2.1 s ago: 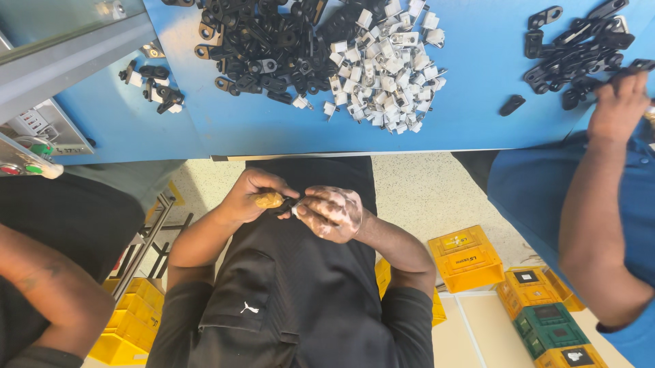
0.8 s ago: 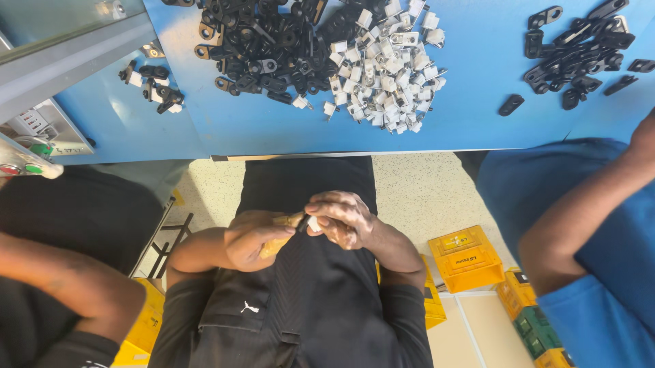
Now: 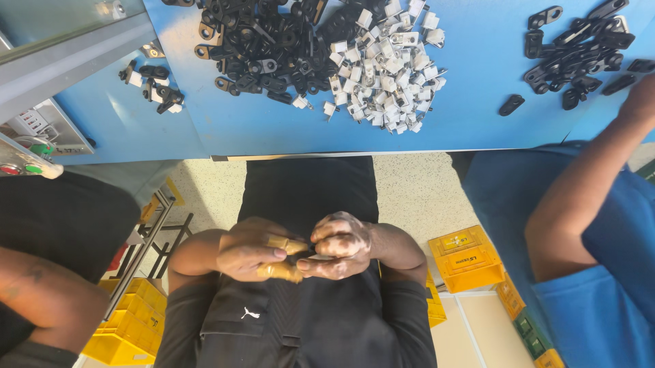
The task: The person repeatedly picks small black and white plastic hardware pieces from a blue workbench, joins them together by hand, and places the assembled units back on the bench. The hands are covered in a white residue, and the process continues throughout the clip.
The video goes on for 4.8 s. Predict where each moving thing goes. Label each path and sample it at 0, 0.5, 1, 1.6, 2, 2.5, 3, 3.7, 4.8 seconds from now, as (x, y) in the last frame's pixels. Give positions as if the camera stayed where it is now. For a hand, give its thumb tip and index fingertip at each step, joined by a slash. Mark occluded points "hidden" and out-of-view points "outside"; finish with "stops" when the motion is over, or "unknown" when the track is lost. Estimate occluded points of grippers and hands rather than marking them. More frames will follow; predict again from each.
black plastic link: (301, 257) (290, 231) (296, 235) (293, 229) (283, 227) (279, 220) (288, 209) (261, 155) (126, 69)
white plastic clip: (308, 248) (299, 244) (300, 254) (297, 240) (290, 240) (286, 229) (286, 217) (271, 163) (121, 62)
white plastic clip: (329, 108) (329, 108) (329, 108) (329, 108) (329, 108) (329, 108) (329, 108) (329, 108) (315, 182)
left hand: (294, 276)/(282, 254) (291, 251)/(278, 236) (292, 257)/(283, 236) (270, 233)/(264, 221) (286, 247)/(274, 227) (280, 231)/(268, 224) (261, 216)/(270, 208) (263, 160)/(254, 143) (233, 121)/(231, 111)
right hand: (301, 269)/(306, 261) (299, 238)/(301, 234) (300, 249)/(309, 247) (289, 253)/(302, 230) (287, 230)/(296, 232) (282, 225)/(295, 225) (282, 221)/(296, 211) (298, 177)/(293, 161) (311, 188)/(308, 175)

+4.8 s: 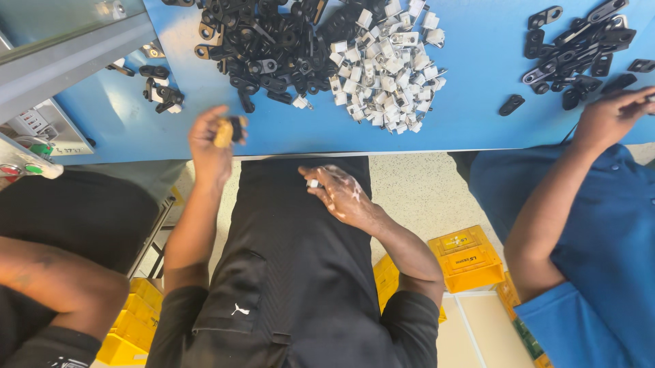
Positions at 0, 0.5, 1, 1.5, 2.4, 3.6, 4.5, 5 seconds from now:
black plastic link: (235, 129) (274, 204) (279, 210) (283, 219) (281, 210) hidden hidden hidden
white plastic clip: (313, 184) (289, 200) (285, 213) (291, 220) hidden hidden hidden hidden
left hand: (232, 123)/(230, 113) (270, 191)/(280, 187) (283, 214)/(278, 208) (283, 230)/(282, 208) (271, 225)/(255, 216) (164, 159)/(141, 150) (160, 114)/(155, 97) (191, 161)/(178, 144)
right hand: (310, 189)/(307, 177) (291, 203)/(291, 196) (287, 209)/(301, 209) (294, 214)/(291, 203) (283, 225)/(293, 215) (206, 164)/(210, 151) (176, 162)/(176, 158) (196, 178)/(205, 182)

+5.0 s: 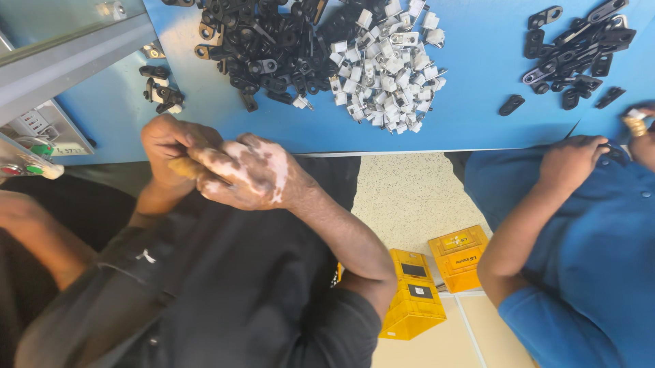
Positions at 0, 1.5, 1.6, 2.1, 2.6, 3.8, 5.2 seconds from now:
black plastic link: (279, 97) (279, 97) (285, 95) (301, 143) (312, 185) (311, 212) (326, 204)
white plastic clip: (300, 102) (300, 102) (304, 101) (350, 144) (333, 178) hidden hidden
left hand: (199, 157)/(187, 140) (286, 114)/(288, 101) (293, 105)/(296, 93) (297, 150)/(303, 131) (307, 185)/(315, 174) (313, 226)/(318, 208) (321, 218)/(311, 201)
right hand: (205, 172)/(214, 176) (327, 120)/(318, 103) (316, 117)/(306, 99) (352, 152)/(345, 139) (334, 186)/(340, 174) (324, 222)/(326, 218) (330, 223)/(338, 211)

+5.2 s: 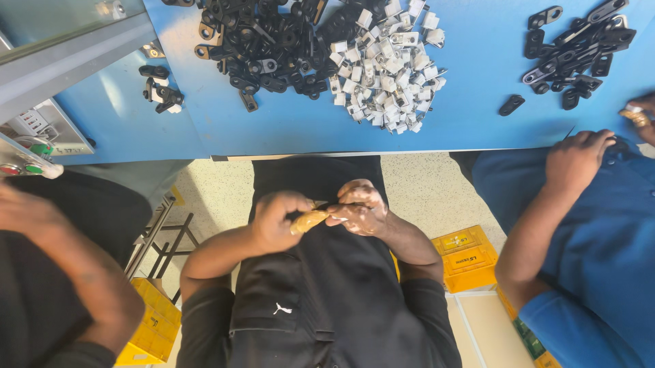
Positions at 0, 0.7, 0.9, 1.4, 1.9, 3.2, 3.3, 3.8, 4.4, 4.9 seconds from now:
black plastic link: (322, 209) (289, 218) (275, 223) (267, 225) (221, 156) (120, 77) (120, 77) hidden hidden hidden
white plastic clip: hidden (298, 233) (282, 239) (275, 235) (238, 141) (109, 71) (109, 71) hidden hidden hidden
black plastic link: hidden hidden hidden hidden hidden (298, 175) (297, 179) (295, 202) (301, 213) (310, 230)
white plastic clip: hidden hidden hidden hidden hidden (317, 176) (317, 180) (303, 206) (308, 218) (316, 238)
left hand: (316, 219)/(306, 203) (289, 233)/(266, 218) (263, 237)/(255, 221) (263, 239)/(255, 222) (228, 146)/(219, 141) (292, 183)/(292, 163) (289, 187)/(295, 169) (293, 197)/(301, 187) (302, 223)/(301, 210) (306, 242)/(304, 211)
right hand: (325, 224)/(334, 212) (297, 229)/(304, 222) (283, 236)/(289, 227) (274, 234)/(285, 229) (281, 166)/(283, 154) (319, 182)/(321, 170) (316, 185)/(321, 174) (312, 210)/(312, 207) (313, 221)/(325, 216) (317, 229)/(331, 236)

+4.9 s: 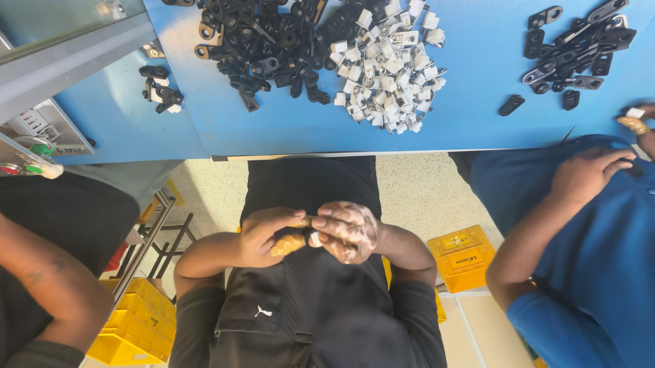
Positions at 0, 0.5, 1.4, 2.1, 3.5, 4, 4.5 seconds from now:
black plastic link: (308, 231) (317, 240) (301, 220) (345, 225) (137, 97) hidden hidden
white plastic clip: (314, 239) (325, 247) hidden (348, 236) (132, 106) hidden hidden
black plastic link: hidden hidden hidden hidden hidden (251, 122) (274, 132)
white plastic clip: (340, 99) (340, 99) (340, 99) (340, 99) (340, 99) (339, 104) (338, 127)
left hand: (304, 243)/(302, 212) (312, 250)/(305, 235) (291, 235)/(275, 225) (347, 234)/(339, 217) (198, 119)/(185, 111) (250, 122)/(240, 107) (272, 139)/(265, 115)
right hand: (315, 230)/(329, 237) (318, 247)/(331, 241) (305, 219)/(314, 221) (359, 229)/(351, 213) (328, 129)/(325, 112) (346, 113)/(347, 101) (325, 171)/(329, 169)

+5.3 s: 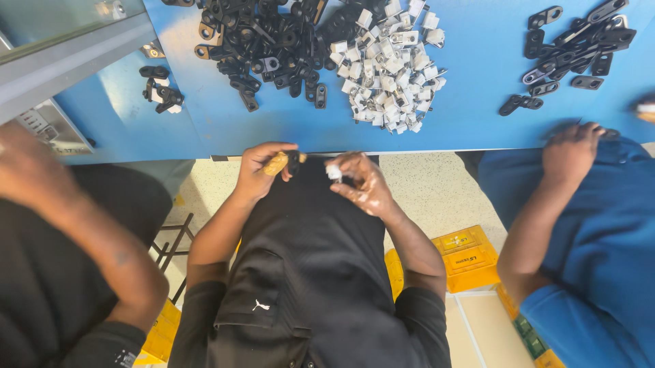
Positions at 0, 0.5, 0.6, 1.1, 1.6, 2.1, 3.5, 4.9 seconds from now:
black plastic link: (293, 162) (304, 198) (302, 207) (307, 213) (311, 216) (311, 214) (289, 225) (181, 105)
white plastic clip: (334, 172) (319, 198) (314, 205) (315, 211) (318, 219) (327, 217) (292, 239) (180, 116)
left hand: (285, 160)/(292, 147) (300, 191)/(312, 186) (302, 195)/(312, 193) (305, 215)/(305, 203) (308, 226)/(303, 199) (302, 221)/(294, 209) (283, 243)/(268, 224) (255, 109)/(240, 102)
right hand: (334, 186)/(337, 169) (322, 202)/(322, 196) (313, 205)/(319, 204) (316, 204)/(327, 199) (318, 219)/(325, 207) (316, 228)/(326, 209) (294, 234)/(298, 232) (345, 124)/(348, 108)

